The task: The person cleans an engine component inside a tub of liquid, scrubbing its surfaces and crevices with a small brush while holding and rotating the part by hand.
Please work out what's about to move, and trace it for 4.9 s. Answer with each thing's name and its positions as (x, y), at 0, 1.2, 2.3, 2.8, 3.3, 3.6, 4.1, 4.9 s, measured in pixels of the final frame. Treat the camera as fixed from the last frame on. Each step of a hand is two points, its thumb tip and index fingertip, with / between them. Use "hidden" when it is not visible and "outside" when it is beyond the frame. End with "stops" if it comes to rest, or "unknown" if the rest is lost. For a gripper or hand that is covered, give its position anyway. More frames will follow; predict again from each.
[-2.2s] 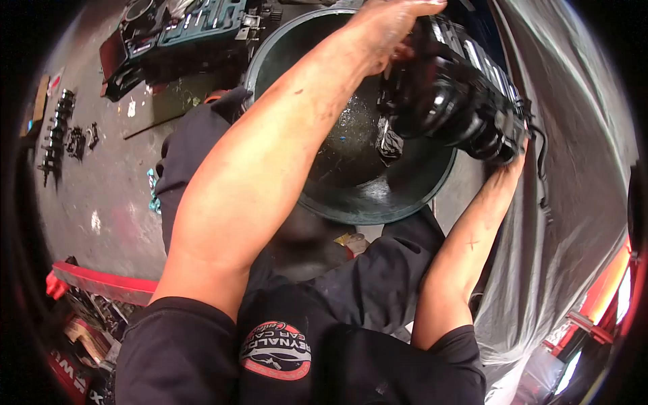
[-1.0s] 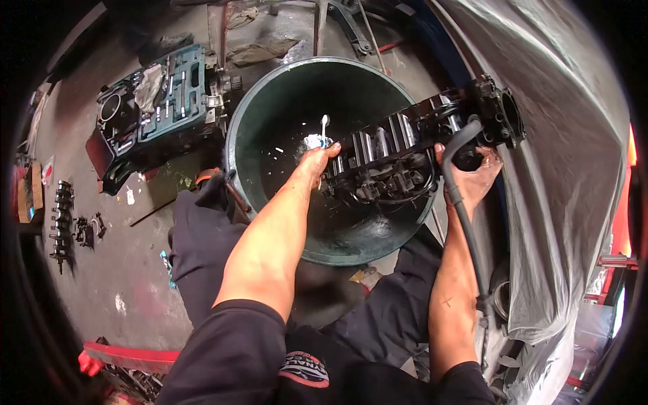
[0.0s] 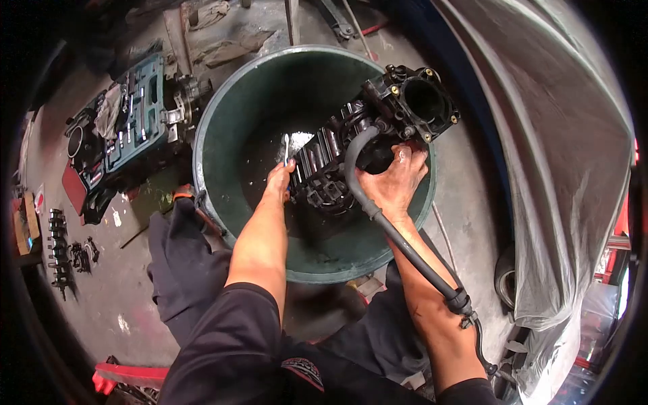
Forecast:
black intake manifold with hose: (359, 142) (366, 156) (364, 154) (343, 166) (348, 171) (339, 176) (326, 204) (323, 176)
white and blue toothbrush: (287, 157) (370, 95) (343, 69) (298, 74) (298, 319) (300, 319) (132, 105) (185, 118)
left hand: (293, 160)/(291, 161) (356, 126)/(357, 100) (354, 109)/(357, 73) (316, 108)/(292, 44) (282, 299)/(305, 283) (290, 301)/(305, 290) (198, 128)/(201, 153) (208, 110)/(213, 120)
right hand: (358, 162)/(394, 146) (311, 196)/(331, 179) (389, 119)/(425, 75) (342, 131)/(392, 67) (344, 129)/(389, 67) (348, 122)/(387, 64) (352, 133)/(393, 73) (332, 158)/(383, 115)

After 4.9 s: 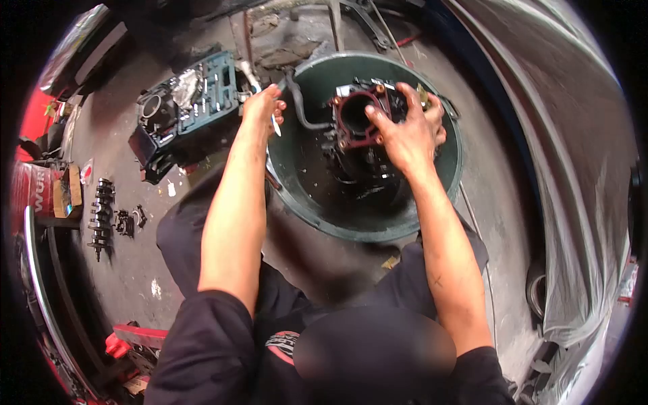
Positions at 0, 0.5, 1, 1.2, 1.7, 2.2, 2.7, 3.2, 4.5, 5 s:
black intake manifold with hose: (364, 137) (384, 141) (376, 140) (383, 136) (387, 126) (395, 140) (389, 111) (373, 102) (392, 114) (389, 111)
white and blue toothbrush: (259, 93) (307, 130) (330, 83) (321, 80) (345, 65) (334, 81) (345, 55) (282, 88) (351, 137) (347, 133)
left hand: (278, 89)/(281, 97) (330, 135)/(325, 127) (317, 107)/(307, 114) (309, 106)/(298, 113) (355, 75)/(339, 83) (350, 92)/(344, 95) (368, 67)/(363, 67) (292, 95)/(287, 102) (356, 152)/(356, 160) (346, 138)/(344, 151)
right hand: (370, 113)/(404, 88) (395, 130)/(425, 83) (398, 113)/(421, 84) (398, 112)/(424, 87) (391, 105)/(416, 77) (411, 125)/(422, 89) (401, 102)/(426, 73) (385, 75)/(408, 51) (393, 84)/(421, 60) (394, 84)/(421, 62)

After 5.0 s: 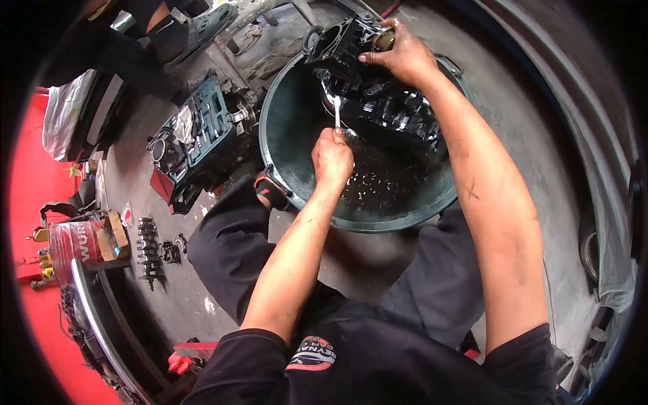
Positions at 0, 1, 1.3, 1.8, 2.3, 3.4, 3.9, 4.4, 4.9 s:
black intake manifold with hose: (370, 89) (351, 92) (355, 87) (360, 90) (357, 95) (384, 98) (377, 91) (368, 90) (365, 92)
white and blue toothbrush: (337, 124) (316, 113) (317, 117) (307, 106) (317, 128) (366, 148) (353, 140) (393, 130) (385, 129)
left hand: (336, 130)/(341, 143) (316, 120)/(312, 126) (314, 126)/(315, 133) (300, 108)/(302, 116) (317, 131)/(323, 139) (359, 157)/(354, 155) (349, 150)/(345, 146) (395, 135)/(390, 145) (386, 135)/(381, 144)
right hand: (362, 59)/(386, 25) (345, 74)/(359, 34) (352, 71)/(366, 32) (359, 68)/(374, 30) (362, 69)/(375, 32) (369, 61)/(390, 19) (369, 58)/(389, 19) (357, 63)/(383, 18) (356, 58)/(380, 24)

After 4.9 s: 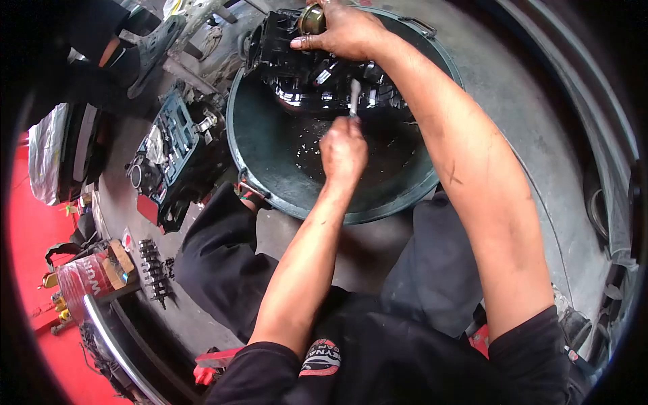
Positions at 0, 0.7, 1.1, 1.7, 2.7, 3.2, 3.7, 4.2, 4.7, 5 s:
black intake manifold with hose: (319, 73) (317, 73) (314, 73) (370, 68) (297, 89) (295, 87) (292, 81) (308, 70) (304, 82) (307, 80)
white and blue toothbrush: (353, 108) (358, 108) (355, 94) (330, 118) (274, 13) (226, 66) (220, 71) (274, 9) stops
left hand: (355, 115)/(353, 125) (357, 119)/(353, 119) (354, 103)/(349, 112) (324, 125)/(317, 127) (274, 18)/(263, 20) (273, 13)/(262, 17) (267, 15)/(257, 20) (277, 10)/(267, 7) (266, 13)/(257, 14) (268, 13)/(255, 17)
right hand: (299, 38)/outside (284, 29)/outside (277, 38)/(308, 9) (284, 37)/(306, 9) (299, 21)/(304, 8) (307, 177)/(307, 159) (364, 183)/(364, 181) (369, 176)/(370, 178) (363, 125)/(360, 99) (353, 128)/(362, 85)

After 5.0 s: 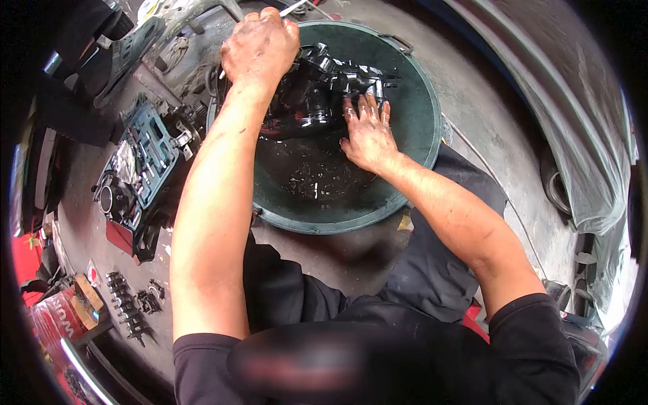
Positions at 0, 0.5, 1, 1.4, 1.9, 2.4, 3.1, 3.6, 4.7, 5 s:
black intake manifold with hose: (309, 91) (335, 85) (323, 87) (319, 87) (323, 86) (308, 88) (303, 88) (307, 84) stops
white and blue toothbrush: (287, 12) (311, 8) (296, 13) (293, 14) (288, 10) (296, 139) (309, 128) (315, 121) (325, 131) (301, 130)
left hand: (286, 20)/(266, 21) (310, 16)/(288, 16) (294, 23)/(271, 26) (292, 23)/(271, 27) (291, 23)/(279, 5) (294, 151)/(278, 159) (310, 139)/(300, 150) (317, 131)/(310, 142) (327, 140)/(329, 157) (301, 132)/(307, 150)
right hand: (345, 138)/(354, 98) (318, 139)/(316, 101) (334, 140)/(327, 104) (349, 97)/(352, 74) (333, 93)/(335, 57) (337, 92)/(333, 57) (334, 95)/(330, 60) (344, 91)/(334, 56) (344, 92)/(340, 55) (337, 91)/(339, 55)

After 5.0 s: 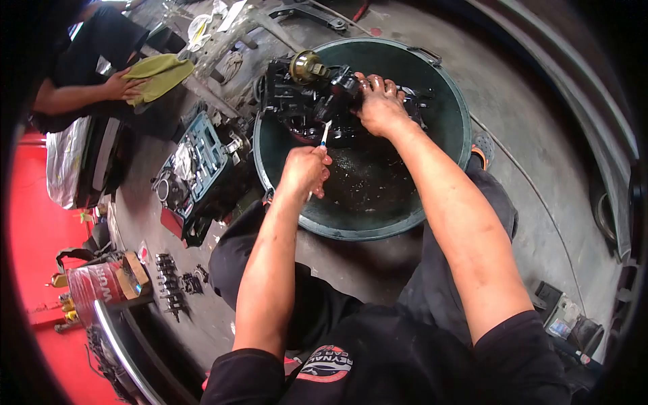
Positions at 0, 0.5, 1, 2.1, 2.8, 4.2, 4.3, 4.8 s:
black intake manifold with hose: (329, 101) (331, 97) (333, 94) (343, 100) (370, 92) (336, 92) (335, 86) (335, 85)
white and blue toothbrush: (323, 145) (309, 131) (313, 132) (323, 154) (323, 148) (344, 137) (344, 129) (335, 122)
left hand: (323, 147)/(328, 163) (302, 143)/(301, 138) (303, 137)/(304, 139) (329, 145)/(326, 137) (342, 141)/(338, 132) (348, 133)/(346, 127) (350, 132)/(348, 125) (344, 124)/(344, 114)
right hand: (360, 108)/(360, 74) (362, 106)/(365, 72) (360, 108)/(366, 76) (363, 106)/(360, 74) (345, 87)/(348, 68) (355, 90)/(364, 67) (361, 90)/(365, 68) (360, 92)/(359, 75)

